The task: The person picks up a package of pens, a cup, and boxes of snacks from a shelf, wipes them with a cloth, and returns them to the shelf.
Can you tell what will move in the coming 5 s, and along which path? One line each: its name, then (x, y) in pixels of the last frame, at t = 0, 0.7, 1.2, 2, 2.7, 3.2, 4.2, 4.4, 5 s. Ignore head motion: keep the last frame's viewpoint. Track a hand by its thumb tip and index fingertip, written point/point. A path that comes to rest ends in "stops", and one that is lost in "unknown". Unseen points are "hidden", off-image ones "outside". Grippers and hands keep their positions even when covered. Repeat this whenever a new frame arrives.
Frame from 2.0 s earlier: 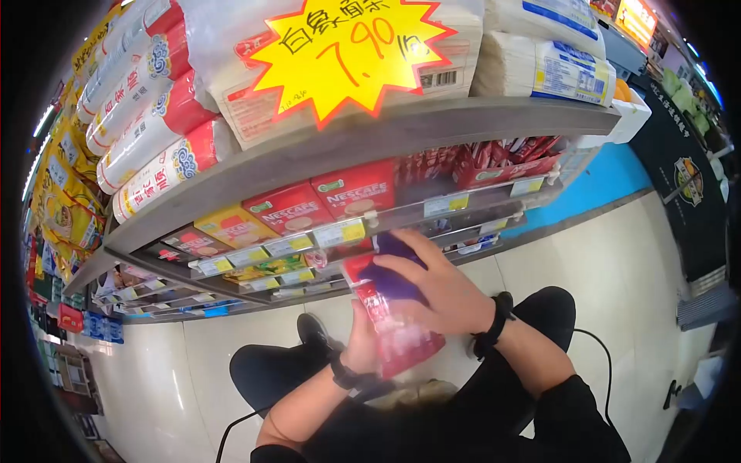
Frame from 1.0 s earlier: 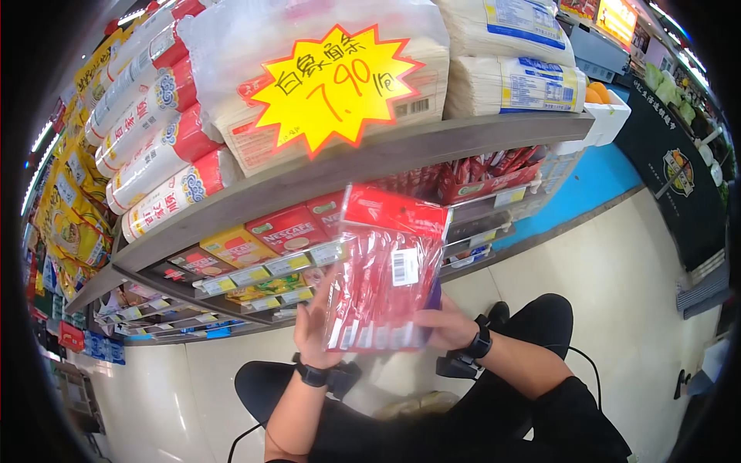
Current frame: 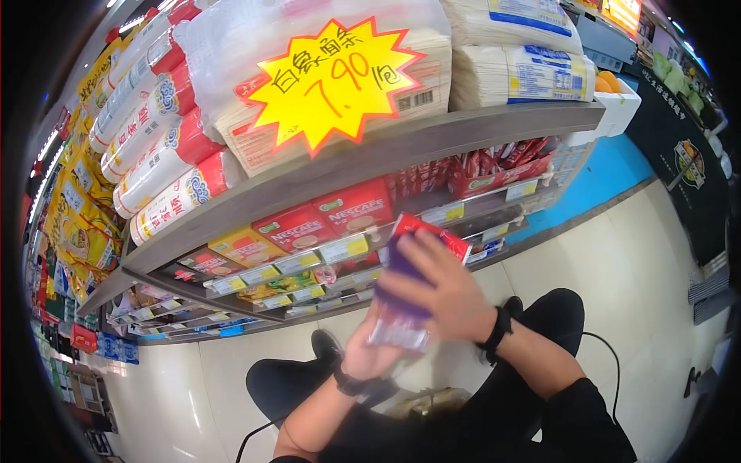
red pack of Nescafe coffee sticks: (417, 281) (414, 271) (392, 297) (417, 185) stops
purple cloth: (405, 278) (452, 289) (436, 306) (376, 302) (372, 302) (393, 309) (404, 322) (399, 329) (395, 324)
left hand: (374, 308)/(398, 283) (418, 332)/(404, 282) (394, 328)/(406, 296) (379, 304)/(363, 301) (380, 303)/(366, 300) (400, 309)/(387, 306) (404, 331)/(400, 313) (397, 336)/(395, 313) (358, 310)/(356, 295)
right hand: (410, 309)/(387, 277) (429, 296)/(418, 268) (417, 327)/(416, 277) (443, 191)/(458, 169) (417, 222)/(411, 196) outside (421, 385)/(425, 370) (410, 341)/(408, 311) (406, 308)/(395, 297)

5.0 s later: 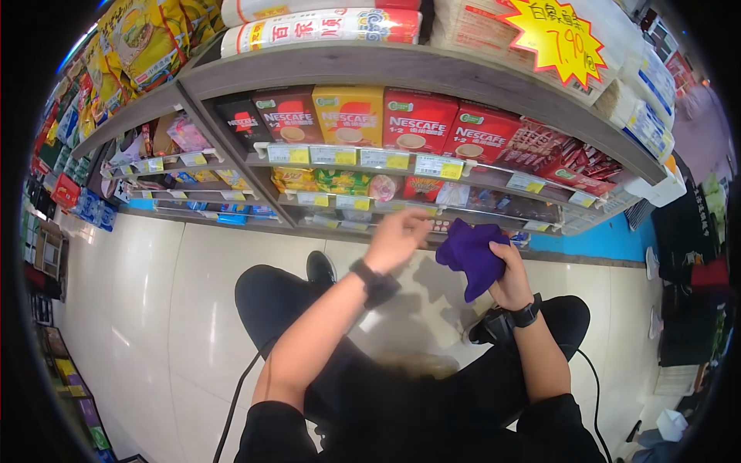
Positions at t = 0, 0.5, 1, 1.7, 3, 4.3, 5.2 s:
purple cloth: (471, 255) (495, 245) (491, 259) (507, 237) (479, 255) (456, 273) (448, 276)
small pink snack cup with cartoon lid: (383, 188) (404, 195) (478, 245) (498, 233) (484, 206) (394, 204) hidden
left hand: (431, 230)/(428, 217) (401, 203)/(403, 180) (479, 264)/(480, 221) (494, 260)/(485, 221) (470, 232)/(460, 214) (399, 218)/(389, 189) (411, 188)/(404, 171)
right hand: (493, 242)/(480, 229) (514, 236)/(502, 226) (491, 252)/(488, 225) (506, 241)/(501, 217) (482, 245)/(476, 221) (443, 268)/(444, 266) (436, 275)/(433, 269)

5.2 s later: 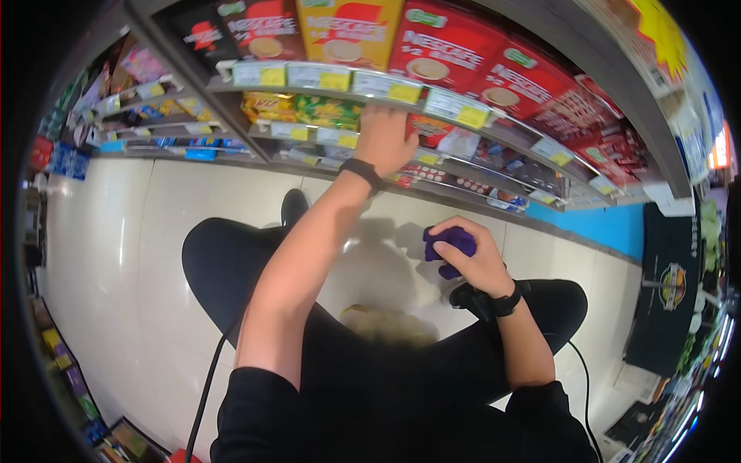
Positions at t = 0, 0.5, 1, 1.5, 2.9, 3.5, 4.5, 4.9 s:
purple cloth: (450, 248) (477, 258) (483, 270) (598, 249) (595, 237) (593, 237) (610, 240) (613, 243)
bunch of small red and white candy packs: (431, 130) (431, 130) (437, 143) (465, 229) (400, 261) stops
left hand: (414, 130)/(408, 107) (434, 136)/(423, 115) (423, 152)/(431, 120) (448, 244)/(462, 202) (424, 102)/(419, 88) (431, 129)/(428, 99) (426, 224)/(435, 210) (400, 230)/(404, 216)
right hand: (437, 245)/(433, 236) (466, 267)/(463, 254) (475, 281)/(474, 266) (597, 244)/(596, 233) (594, 233)/(596, 222) (591, 235)/(594, 228) (613, 244)/(608, 233) (617, 239)/(612, 237)

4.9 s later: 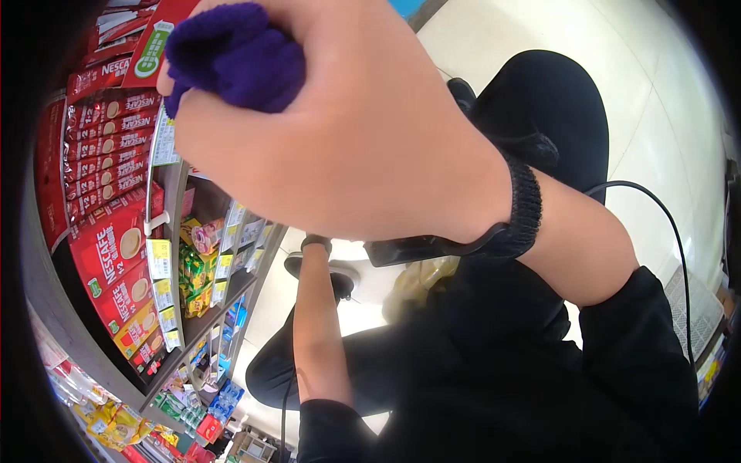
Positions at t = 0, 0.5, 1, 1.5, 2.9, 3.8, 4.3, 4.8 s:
purple cloth: (235, 58) (196, 110) (186, 140) (196, 181) (225, 359) (280, 300) (229, 311) (227, 307)
pink Pocky box: hidden hidden hidden (197, 233) (242, 345) (239, 290) (233, 299) (269, 296)
left hand: (336, 210)/(325, 198) (231, 209)/(214, 203) (184, 213)/(178, 213) (203, 255)/(186, 247) (219, 363)/(230, 300) (231, 312)/(219, 268) (215, 316)/(225, 269) (245, 305)/(262, 259)
right hand: (174, 108)/(210, 72) (162, 177)/(181, 89) (167, 213)/(175, 128) (182, 250)/(183, 200) (269, 384)/(214, 365) (242, 300)/(244, 275) (238, 320)/(196, 290) (247, 311)/(195, 297)

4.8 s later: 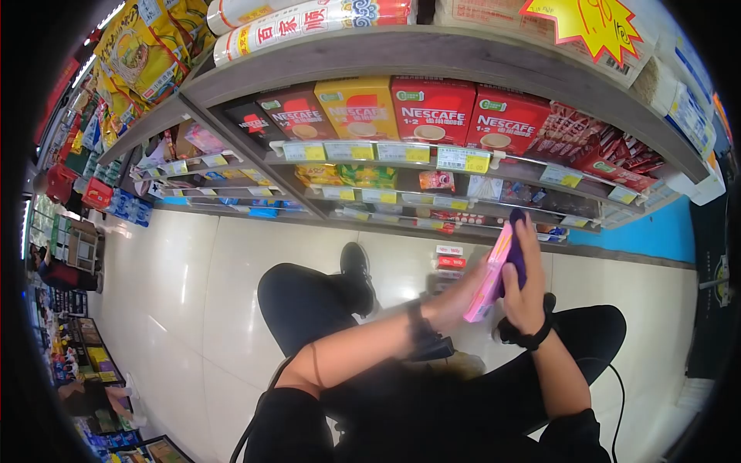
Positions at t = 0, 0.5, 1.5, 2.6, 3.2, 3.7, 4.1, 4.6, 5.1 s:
purple cloth: (514, 255) (509, 248) (491, 291) (481, 305) (505, 280) (478, 235) (498, 281) (486, 260) (493, 276)
pink Pocky box: (489, 273) (492, 282) (460, 231) (504, 246) (531, 228) (474, 306) (534, 236) (511, 250) (526, 238)
left hand: (484, 259)/(505, 257) (483, 250)/(506, 243) (456, 215)/(471, 211) (486, 271)/(506, 240) (503, 305)/(524, 264) (482, 260)/(493, 217) (495, 301)/(516, 272) (488, 272)/(483, 210) (499, 283)/(502, 238)
right hand: (505, 268)/(510, 226) (502, 270)/(495, 247) (490, 286)/(491, 250) (499, 278)/(526, 230) (551, 253)/(521, 231) (489, 306)/(480, 253) (534, 257)/(530, 227) (486, 281)/(527, 247) (530, 256)/(540, 230)

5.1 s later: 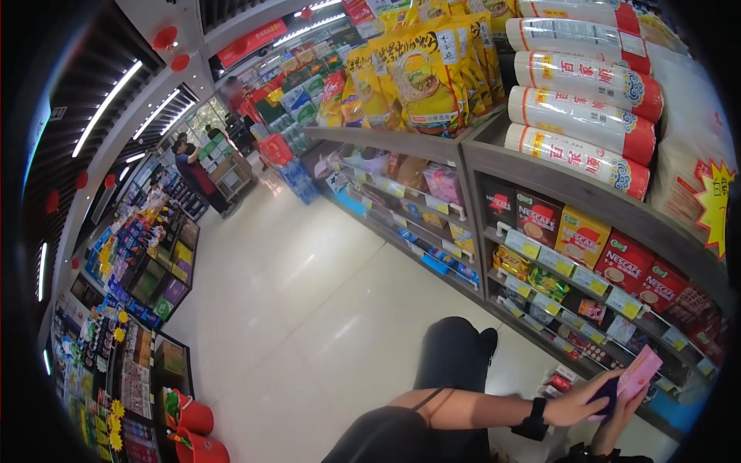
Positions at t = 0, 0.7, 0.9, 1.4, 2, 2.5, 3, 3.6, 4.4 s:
purple cloth: (604, 396) (600, 362) (602, 395) (613, 395) (606, 379) (606, 368) (601, 397) (600, 394) (588, 400)
pink Pocky box: (632, 380) (604, 382) (618, 393) (612, 406) (611, 399) (585, 410) (627, 394) (611, 397) (642, 381)
left hand: (606, 401)/(623, 370) (605, 362)/(613, 332) (604, 396)/(620, 364) (599, 405)/(629, 372) (609, 374)/(615, 367) (601, 376)/(613, 339) (601, 405)/(612, 383) (606, 394)/(616, 370) (603, 397)/(601, 395)
right hand: (629, 393)/(642, 377) (613, 402)/(613, 381) (636, 390)/(644, 375) (622, 404)/(636, 375) (641, 395)/(630, 378) (601, 397)/(608, 375) (656, 387)/(643, 373) (625, 389)/(635, 365) (658, 382)/(671, 367)

